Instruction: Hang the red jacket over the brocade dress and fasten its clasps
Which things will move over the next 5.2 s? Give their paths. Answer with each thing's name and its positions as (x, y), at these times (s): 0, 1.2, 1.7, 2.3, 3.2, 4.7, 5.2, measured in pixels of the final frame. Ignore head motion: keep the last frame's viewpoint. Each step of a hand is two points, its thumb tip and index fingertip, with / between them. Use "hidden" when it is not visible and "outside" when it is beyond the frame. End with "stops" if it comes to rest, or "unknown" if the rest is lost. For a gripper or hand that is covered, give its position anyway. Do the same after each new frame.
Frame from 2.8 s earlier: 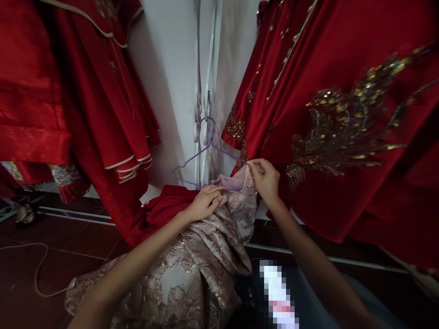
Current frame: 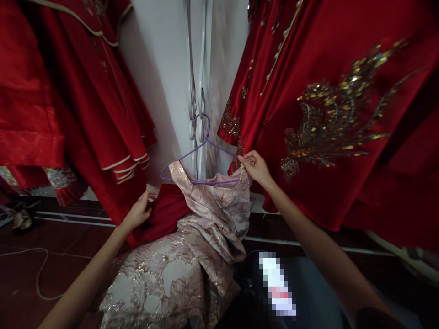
pink brocade dress: (195, 247) hidden (193, 241) (198, 240) (182, 270) stops
red jacket with clasps: (165, 212) (166, 194) (158, 194) (164, 196) (170, 187) (211, 175) (202, 176)
purple wire hanger: (206, 154) (205, 154) (204, 154) (205, 155) (204, 154) (203, 145) (205, 140)
left hand: (154, 209)/(156, 195) (181, 152)/(179, 156) (180, 151)/(178, 154) (181, 155)/(181, 159) (181, 152)/(181, 157) (170, 163)/(167, 162) (202, 187)/(200, 181)

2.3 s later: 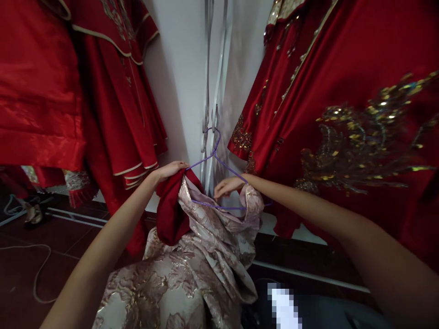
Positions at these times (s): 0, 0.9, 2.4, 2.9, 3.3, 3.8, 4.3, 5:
pink brocade dress: (202, 260) (183, 295) stops
red jacket with clasps: (171, 210) (179, 199) (222, 192) (211, 191) stops
purple wire hanger: (215, 168) (214, 167) (214, 159) (215, 154) stops
left hand: (191, 167)/(191, 171) (191, 164)/(190, 168) (180, 174)/(177, 173) (209, 202)/(208, 196) (207, 202)/(203, 198) (208, 202)/(206, 200) (206, 205)/(209, 202) (211, 205)/(212, 205)
right hand: (217, 198)/(217, 201) (214, 180)/(210, 170) (225, 200)/(228, 195) (221, 205)/(218, 204) (214, 200)/(213, 192) stops

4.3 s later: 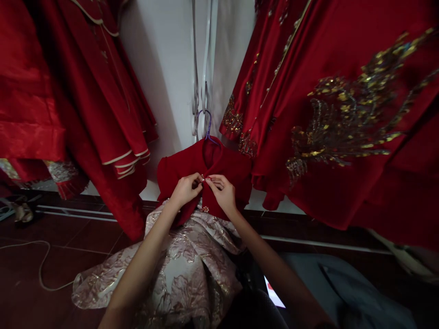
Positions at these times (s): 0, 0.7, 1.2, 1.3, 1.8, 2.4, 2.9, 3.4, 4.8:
left hand: (201, 187)/(204, 184) (206, 186)/(207, 186) (202, 184)/(207, 183) (196, 189)/(201, 187) (203, 187)/(211, 186) (188, 192)/(188, 191) (186, 198)/(186, 198) (186, 200)/(182, 193) (183, 195)/(178, 189)
right hand: (209, 182)/(210, 178) (209, 183)/(209, 176) (214, 200)/(215, 185) (221, 202)/(219, 196) (210, 190)/(208, 184) (202, 191)/(198, 189) (191, 199)/(192, 192) (192, 196)/(195, 194) (193, 193)/(193, 190)

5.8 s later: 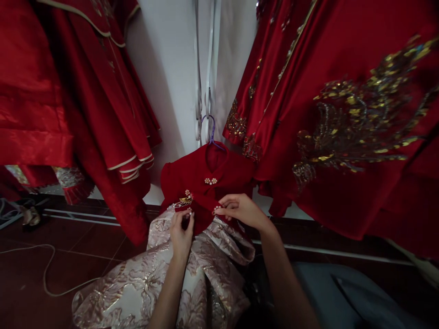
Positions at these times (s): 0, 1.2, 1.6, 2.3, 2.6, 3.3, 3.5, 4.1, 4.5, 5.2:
pink brocade dress: (191, 274) (191, 274) (191, 274) (190, 284) (193, 285) (187, 272) stops
left hand: (193, 217)/(192, 213) (192, 217)/(191, 211) (200, 221)/(194, 215) (200, 272)/(204, 274) (186, 307)/(185, 301) (233, 221)/(235, 219) (204, 209)/(203, 209) (199, 210)/(196, 206) (197, 210)/(196, 210) (189, 195)/(191, 195)
right hand: (216, 214)/(216, 209) (195, 209)/(195, 208) (195, 210)/(196, 207) (201, 208)/(202, 205) (198, 204)/(199, 203) (204, 210)/(205, 211) (202, 204)/(203, 203) (202, 202)/(202, 201) (200, 208)/(201, 205) (214, 213)/(214, 216)

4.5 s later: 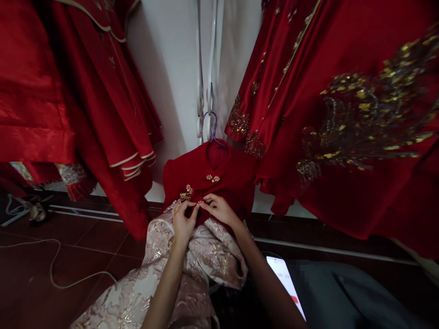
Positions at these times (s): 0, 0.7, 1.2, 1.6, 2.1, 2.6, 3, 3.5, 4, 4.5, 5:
pink brocade dress: (187, 274) (187, 274) (187, 274) (187, 274) (187, 274) (187, 274) (187, 274) (187, 274) (187, 274) (195, 251) (198, 245)
red jacket with clasps: (210, 183) (212, 183) (210, 183) (210, 186) (215, 187) (216, 189) (216, 187) (214, 185) (205, 170) (171, 208) (171, 208)
purple wire hanger: (213, 138) (213, 138) (213, 138) (213, 138) (213, 138) (213, 138) (213, 138) (213, 138) (213, 138) (212, 152) (213, 152)
left hand: (198, 207)/(197, 207) (190, 192)/(192, 192) (191, 193)/(194, 192) (196, 190)/(196, 199) (210, 181)/(215, 182) (216, 183)/(217, 180) (216, 180)/(217, 179) (194, 168)/(200, 155) (162, 164)/(163, 161) (165, 195)/(166, 182) (185, 158)/(185, 161)
right hand: (202, 205)/(202, 202) (216, 210)/(216, 213) (215, 212)/(214, 213) (209, 221)/(208, 220) (216, 223)/(216, 220) (220, 231)/(220, 225) (219, 229)/(217, 223) (220, 159)/(228, 157) (234, 164)/(243, 167) (248, 165)/(249, 170) (264, 166)/(257, 165)

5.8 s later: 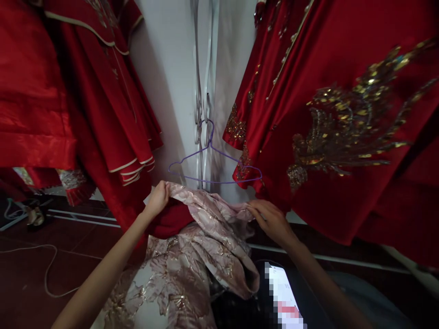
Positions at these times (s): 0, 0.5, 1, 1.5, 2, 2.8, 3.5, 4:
pink brocade dress: (192, 258) (201, 252) (199, 251) (202, 252) (203, 254) (198, 255) (195, 254) (195, 252)
red jacket with clasps: (170, 218) (170, 218) (170, 218) (170, 218) (170, 218) (170, 218) (170, 218) (165, 202)
left hand: (171, 188)/(171, 190) (211, 197)/(213, 195) (209, 199)/(212, 197) (219, 206)/(222, 202) (175, 184)/(177, 184) (168, 186)/(170, 185) unknown
right hand: (250, 212)/(244, 208) (276, 174)/(270, 172) (284, 173)/(278, 174) (254, 165)/(251, 164) (249, 161)/(251, 167) (251, 157)/(254, 165) (249, 161)/(251, 168) (247, 163)/(250, 171)

